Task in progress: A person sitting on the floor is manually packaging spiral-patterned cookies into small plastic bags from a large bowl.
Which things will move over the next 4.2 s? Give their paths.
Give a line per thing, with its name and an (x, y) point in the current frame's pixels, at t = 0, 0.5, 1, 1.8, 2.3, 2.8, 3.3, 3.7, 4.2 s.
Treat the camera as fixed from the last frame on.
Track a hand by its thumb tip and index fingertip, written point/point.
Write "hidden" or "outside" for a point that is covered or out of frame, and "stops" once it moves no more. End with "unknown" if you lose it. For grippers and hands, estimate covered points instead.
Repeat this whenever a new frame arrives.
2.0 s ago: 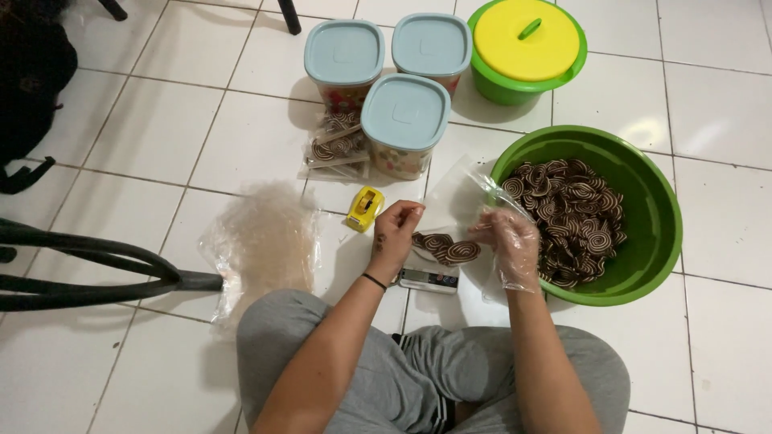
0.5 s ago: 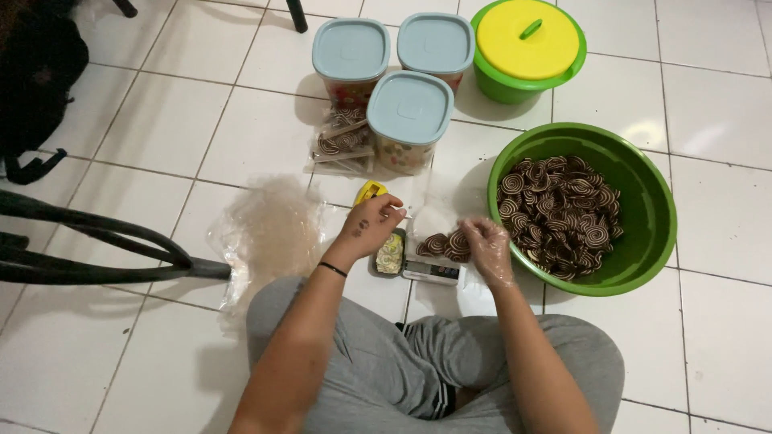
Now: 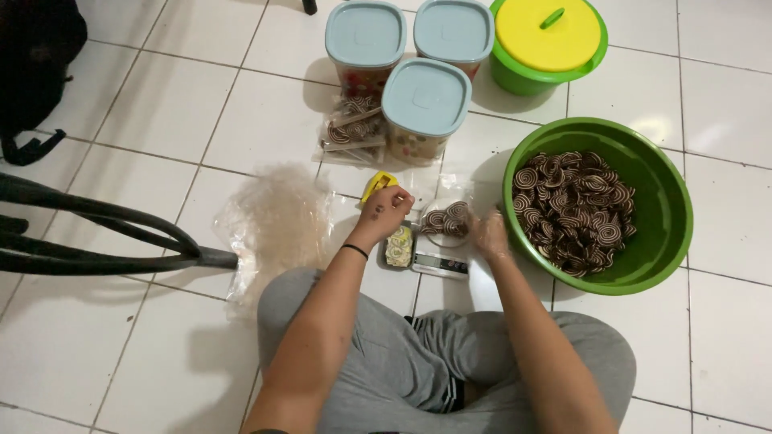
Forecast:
clear plastic bag of spiral cookies: (445, 215) (445, 215) (445, 215) (438, 212) (452, 202) (494, 212) (530, 194) (550, 187) (558, 188)
left hand: (410, 201)/(409, 201) (416, 209)/(412, 209) (418, 217)/(411, 214) (419, 217)/(414, 216) (444, 205)/(409, 177) (480, 224)/(478, 207) (501, 189)/(498, 182) (509, 187)/(504, 185) (513, 191)/(509, 183)
right hand: (466, 209)/(468, 229) (470, 235)/(475, 217) (459, 217)/(480, 203) (441, 199)/(460, 196) (489, 189)/(489, 189) (497, 248)/(509, 205) (531, 216)/(535, 204) (541, 210)/(546, 200) (546, 205)/(545, 184)

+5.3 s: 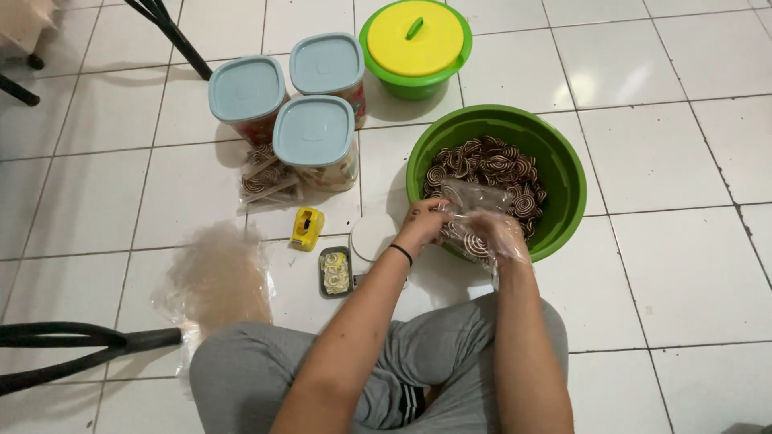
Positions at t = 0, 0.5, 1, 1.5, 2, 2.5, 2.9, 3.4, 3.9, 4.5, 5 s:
clear plastic bag of spiral cookies: (473, 222) (466, 222) (436, 214) (357, 218) (374, 232) (366, 231) (366, 231) (366, 231) (366, 231) (328, 222) (283, 210)
left hand: (452, 218)/(450, 206) (442, 211)/(442, 205) (404, 213)/(416, 221) (331, 214)/(338, 217) (352, 232)/(349, 234) (342, 228)/(343, 223) (336, 226)/(338, 225) (341, 229)/(342, 231) (340, 227)/(335, 226) (308, 209)/(317, 216) (250, 195)/(264, 204)
right hand: (470, 220)/(467, 216) (491, 207)/(488, 208) (459, 207)/(452, 204) (395, 235)/(402, 201) (401, 214)/(405, 196) (395, 247)/(399, 237) (401, 244)/(413, 235) (396, 231)/(413, 224) (381, 228)/(386, 214) (343, 245)/(347, 235) (341, 274)/(338, 260)

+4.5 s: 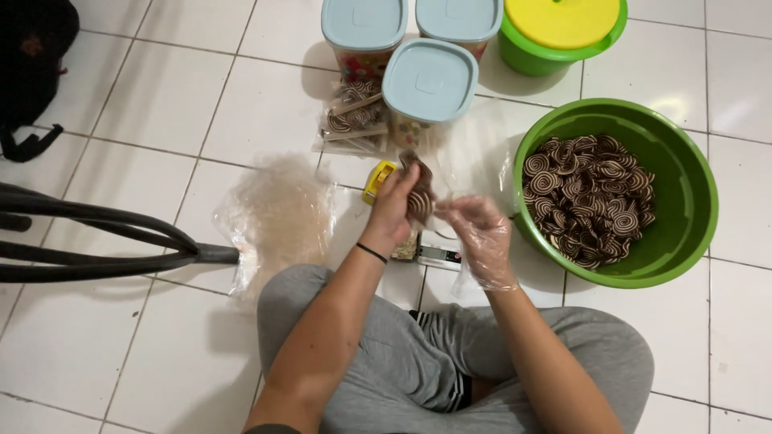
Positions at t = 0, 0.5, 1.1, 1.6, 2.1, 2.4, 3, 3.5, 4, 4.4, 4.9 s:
clear plastic bag of spiral cookies: (437, 183) (399, 157) (394, 157) (402, 158) (400, 161) (404, 162) (442, 189) (450, 214) (458, 223) stops
small yellow-white sachet: hidden hidden hidden hidden (413, 223) (423, 222) (501, 201) (490, 209) (479, 216) (479, 209) (486, 202)
left hand: (416, 163)/(417, 172) (367, 132)/(375, 145) (362, 130)/(371, 147) (372, 133)/(379, 151) (369, 135)/(376, 155) (374, 137)/(378, 155) (419, 164)/(422, 178) (444, 190)/(418, 192) (453, 208)/(450, 226) (451, 203)/(451, 223) (457, 203)/(450, 225)
right hand: (448, 213)/(454, 203) (411, 237)/(411, 222) (414, 226)/(418, 229) (401, 226)/(412, 231) (414, 218)/(418, 219) (427, 221)/(432, 215) (555, 184)/(503, 198) (467, 219)/(473, 219) (478, 218)/(482, 222) (473, 212)/(482, 209) (488, 200)/(491, 206)

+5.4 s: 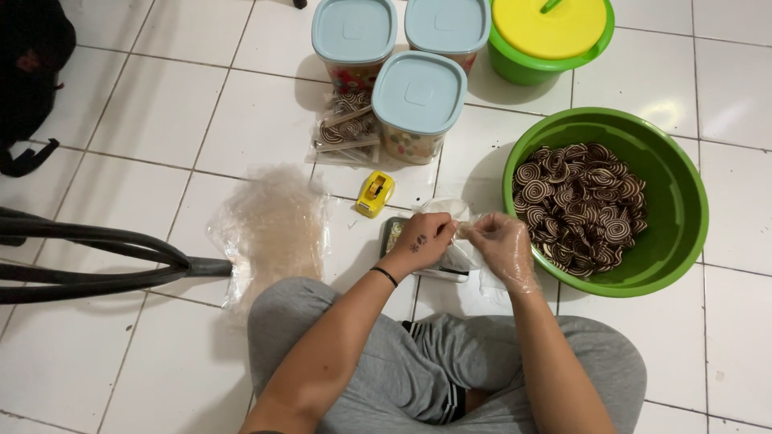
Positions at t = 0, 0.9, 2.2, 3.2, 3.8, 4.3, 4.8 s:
clear plastic bag of spiral cookies: (451, 241) (449, 239) (441, 228) (430, 217) (417, 210) (468, 227) (462, 221)
left hand: (452, 221)/(448, 242) (448, 206)/(446, 214) (415, 191)/(425, 215) (387, 182)/(400, 208) (380, 181)/(392, 194) (439, 199)/(452, 203) (423, 189)/(432, 211)
right hand: (461, 234)/(471, 231) (458, 239)/(457, 238) (494, 211)/(495, 211) (457, 254)/(460, 221) (433, 237)/(448, 203) (524, 202)/(513, 210) (490, 209)/(489, 213)

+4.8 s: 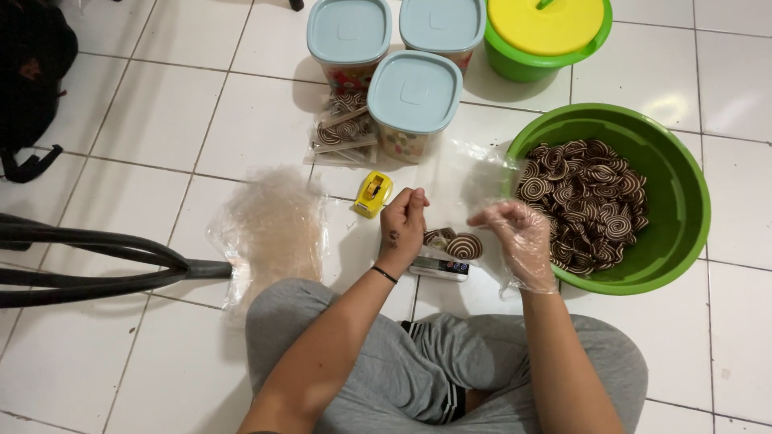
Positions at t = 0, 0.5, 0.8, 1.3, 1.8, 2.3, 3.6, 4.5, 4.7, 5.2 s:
clear plastic bag of spiral cookies: (458, 222) (456, 221) (459, 225) (452, 236) (455, 249) (462, 253) (454, 242) (453, 233) (451, 236) (447, 243)
left hand: (418, 190)/(428, 212) (414, 185)/(413, 219) (423, 189)/(416, 221) (427, 198)/(430, 215) (424, 227)/(427, 237) (444, 233)/(441, 237) (441, 221)/(443, 214) (440, 225)/(438, 203) (437, 224)/(435, 203) (425, 219)/(430, 222)
right hand: (486, 209)/(485, 213) (512, 205)/(500, 214) (513, 202)/(501, 210) (499, 216)/(489, 224) (503, 235)/(494, 241) (502, 242)/(493, 249) (494, 222)/(492, 215) (480, 230)/(487, 216) (479, 232)/(488, 211) (528, 206)/(503, 191)

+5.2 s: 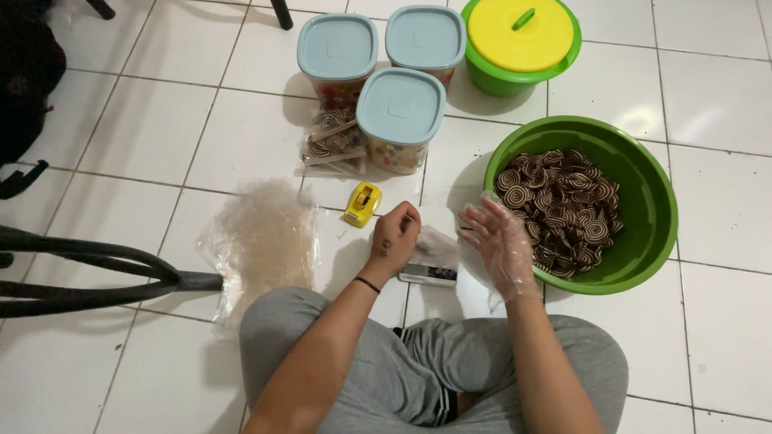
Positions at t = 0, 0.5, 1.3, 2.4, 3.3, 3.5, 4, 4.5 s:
clear plastic bag of spiral cookies: (434, 247) (437, 267) (441, 305) (443, 254) (444, 244) (449, 248) (441, 246) (442, 260)
left hand: (413, 224)/(418, 227) (490, 296)/(463, 294) (476, 263)/(455, 270) (436, 233)/(439, 227) (432, 220)/(430, 214) (435, 227)/(438, 223) (431, 225)/(435, 221) (441, 237)/(448, 244)
right hand: (511, 211)/(487, 197) (514, 216)/(484, 190) (509, 215)/(482, 206) (464, 237)/(466, 234) (478, 228)/(481, 224) (477, 227)/(481, 223) (468, 238)/(479, 214) (453, 250)/(452, 244)

